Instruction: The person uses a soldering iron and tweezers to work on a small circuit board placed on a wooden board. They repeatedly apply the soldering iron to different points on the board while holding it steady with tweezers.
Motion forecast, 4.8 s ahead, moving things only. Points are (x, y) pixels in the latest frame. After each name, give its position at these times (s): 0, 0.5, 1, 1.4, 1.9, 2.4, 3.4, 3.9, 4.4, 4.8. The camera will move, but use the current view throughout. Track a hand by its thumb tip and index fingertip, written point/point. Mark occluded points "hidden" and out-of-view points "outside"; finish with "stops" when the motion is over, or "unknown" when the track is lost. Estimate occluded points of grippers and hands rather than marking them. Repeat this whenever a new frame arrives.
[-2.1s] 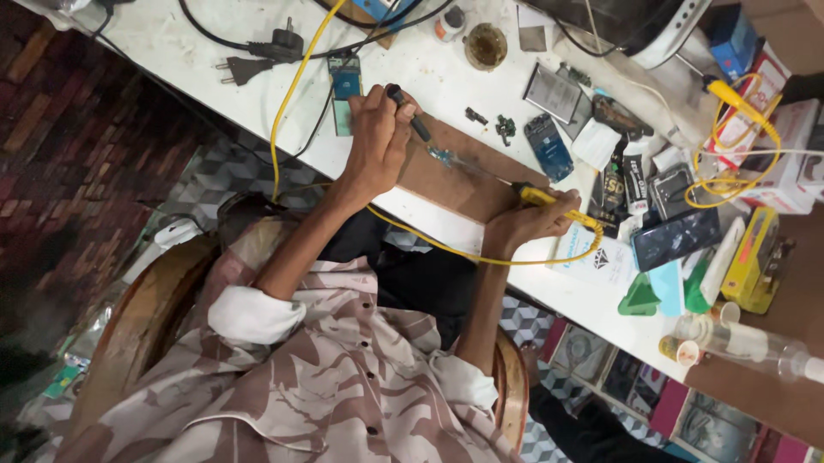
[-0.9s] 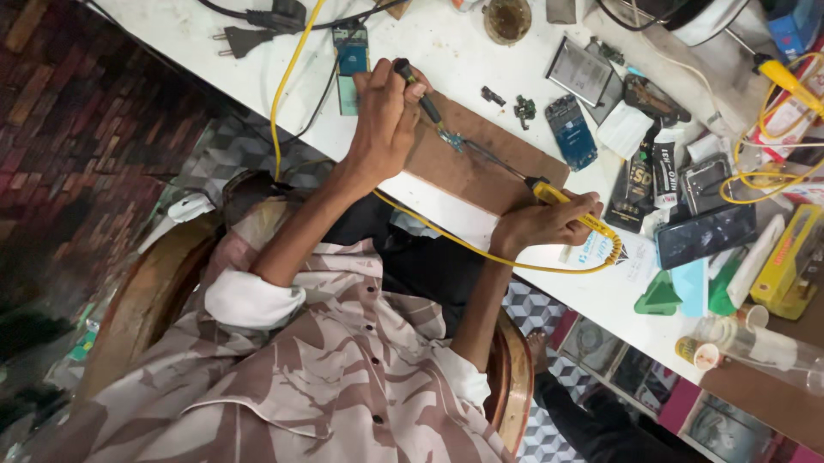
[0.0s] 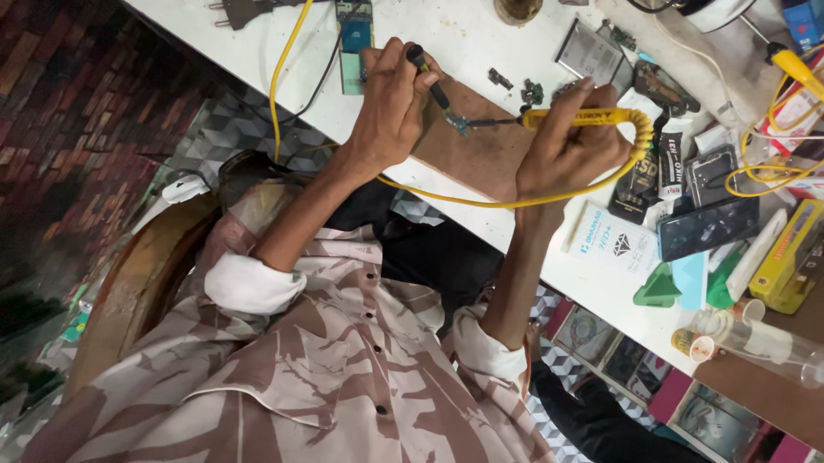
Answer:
yellow soldering iron: (543, 118) (532, 109) (531, 108) (546, 117) (551, 112) (545, 133) (565, 175) (555, 176) stops
left hand: (429, 75)/(431, 64) (429, 72)/(423, 60) (429, 72)/(433, 63) (421, 75)/(430, 56) (423, 75)/(434, 54) (426, 74)/(435, 43) (430, 77)/(437, 64) stops
right hand: (582, 91)/(556, 108) (554, 88)/(557, 64) (546, 78)/(541, 75) (575, 82)/(560, 115) (546, 93)/(556, 106) (551, 110)/(557, 119) (607, 181)/(576, 182) (600, 182)/(567, 183) (598, 181)/(564, 181) (597, 178)/(572, 178)

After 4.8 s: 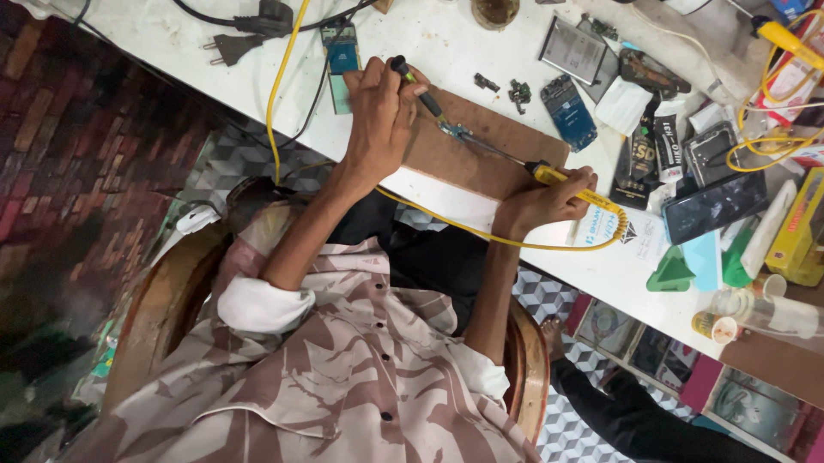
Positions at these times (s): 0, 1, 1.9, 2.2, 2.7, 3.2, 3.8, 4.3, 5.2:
yellow soldering iron: (548, 175) (524, 126) (520, 139) (525, 139) (529, 138) (540, 154) (577, 65) (582, 46) (543, 64)
black and green screwdriver: (421, 93) (419, 94) (417, 85) (422, 87) (443, 95) (441, 88) (450, 109) (438, 100) (458, 92)
small blue circuit board: (453, 131) (447, 127) (450, 122) (450, 122) (455, 124) (459, 125) (466, 139) (472, 120) (462, 138)
left hand: (417, 89)/(420, 80) (417, 86)/(410, 66) (412, 75)/(418, 75) (417, 77)/(424, 71) (450, 94)/(449, 92) (451, 84)/(446, 68) (455, 103)/(456, 97) (430, 100)/(435, 88) (461, 75)/(461, 80)
right hand: (593, 171)/(569, 173) (518, 106)/(535, 110) (532, 114)/(530, 141) (535, 113)/(532, 140) (540, 113)/(537, 133) (539, 141)/(541, 152) (577, 75)/(587, 60) (571, 68)/(566, 64) (536, 75)/(540, 59)

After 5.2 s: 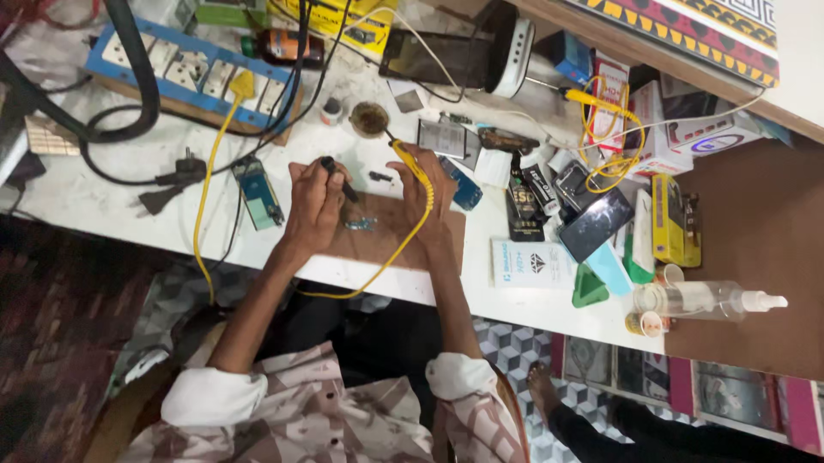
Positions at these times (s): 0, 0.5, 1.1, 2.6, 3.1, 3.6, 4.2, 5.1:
yellow soldering iron: (403, 153) (467, 204) (459, 224) (455, 230) stops
black and green screwdriver: (344, 185) (342, 180) (343, 181) (347, 190) (349, 192) (344, 188) (330, 174) (324, 183)
small blue circuit board: (360, 224) (360, 224) (360, 224) (360, 224) (349, 216) (339, 214) (339, 205) (339, 205)
left hand: (340, 173)/(346, 177) (341, 172)/(344, 177) (342, 168)/(349, 178) (343, 200)/(349, 182) (346, 189)/(345, 171) (339, 173)/(344, 180) (324, 163)/(331, 169) (312, 169)/(320, 173)
right hand: (401, 161)/(399, 150) (490, 202)/(481, 204) (494, 218)/(475, 218) (491, 224)/(470, 222) (487, 219)/(465, 221) (486, 218)/(463, 220) (484, 221)/(462, 218) (478, 221)/(470, 217)

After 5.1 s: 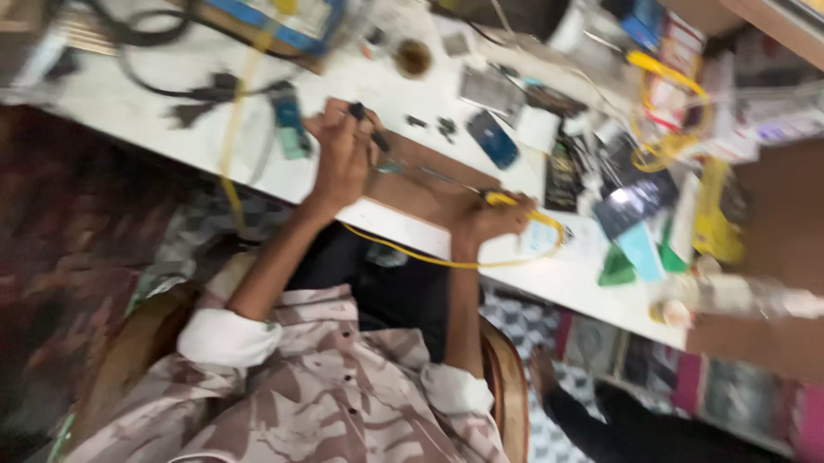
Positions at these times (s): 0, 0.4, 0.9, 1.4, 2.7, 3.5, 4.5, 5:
yellow soldering iron: (500, 199) (513, 204) (525, 202) (522, 201) (521, 196) (508, 187) (517, 190) (526, 206)
black and green screwdriver: (375, 132) (374, 140) (410, 122) (410, 139) (412, 140) (389, 115) (549, 234) (423, 132)
small blue circuit board: (390, 167) (390, 167) (390, 167) (390, 167) (390, 167) (390, 167) (390, 167) (422, 184)
left hand: (364, 116)/(371, 120) (367, 127)/(374, 128) (402, 110)/(410, 109) (406, 119)/(410, 132) (405, 141)/(414, 126) (360, 102)/(376, 108) (514, 231)/(538, 211) (420, 121)/(427, 129)
right hand: (531, 198)/(522, 191) (552, 207)/(526, 201) (563, 208)/(538, 204) (558, 201)/(536, 199) (552, 205)/(532, 203) (542, 188)/(527, 190) (746, 175)/(734, 175) (571, 70)/(573, 59)

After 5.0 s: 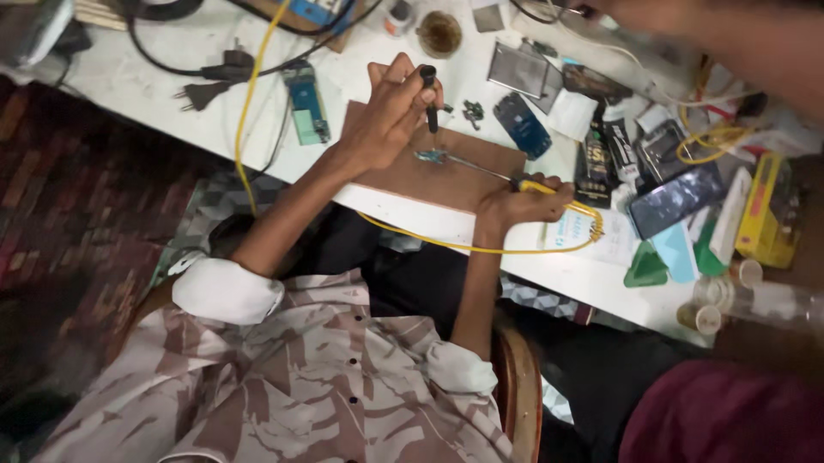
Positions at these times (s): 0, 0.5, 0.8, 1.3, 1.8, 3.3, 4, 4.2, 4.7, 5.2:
yellow soldering iron: (534, 188) (529, 187) (525, 187) (525, 173) (492, 149) (490, 139) (491, 141) (483, 137) (545, 154) (514, 70)
black and green screwdriver: (431, 108) (431, 116) (430, 118) (431, 122) (433, 124) (436, 128) (436, 122) (437, 118) (416, 100) (399, 126)
small blue circuit board: (430, 156) (428, 159) (425, 161) (420, 161) (421, 160) (426, 161) (423, 158) (423, 155) (421, 146) (424, 139)
left hand: (429, 95)/(435, 105) (426, 104)/(435, 111) (421, 115)/(430, 109) (420, 117)/(428, 110) (422, 118)/(432, 109) (432, 120)/(434, 106) (430, 116)/(429, 105) (421, 122)/(432, 98) (410, 93)/(419, 93) (398, 123)/(408, 125)

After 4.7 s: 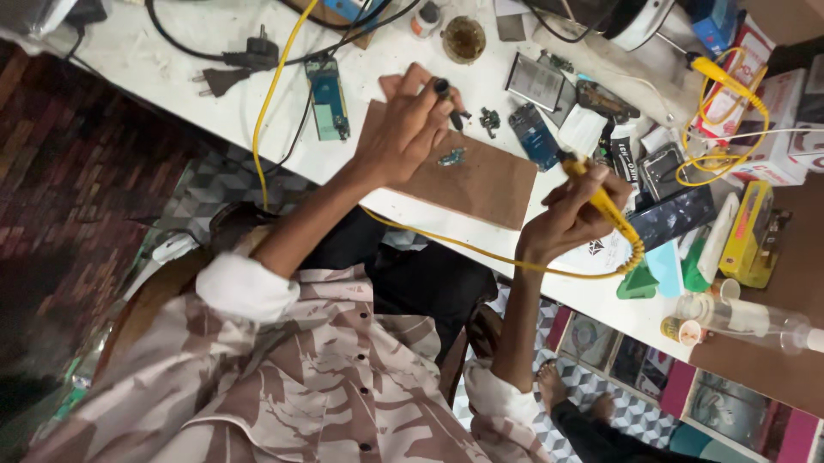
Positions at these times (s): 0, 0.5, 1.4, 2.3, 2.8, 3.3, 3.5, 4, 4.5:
yellow soldering iron: (579, 175) (545, 88) (521, 87) (528, 88) (526, 86) (532, 86) (531, 88) (523, 89) (515, 87)
black and green screwdriver: (452, 111) (435, 136) (431, 124) (420, 135) (415, 137) stops
small blue circuit board: (452, 157) (457, 151) (441, 164) stops
left hand: (448, 104)/(454, 104) (436, 134)/(442, 135) (429, 117)/(431, 125) (423, 129)/(426, 131) (416, 132)/(421, 134) (412, 132)/(411, 141) (404, 127)/(410, 136) (414, 132)/(417, 134) (415, 134)/(411, 136)
right hand: (599, 165)/(581, 173) (540, 83)/(545, 76) (513, 88)/(523, 77) (527, 92)/(532, 84) (528, 92)/(533, 82) (534, 92)/(536, 80) (531, 92)/(534, 81) (524, 90)/(527, 77) (525, 96)/(520, 84)

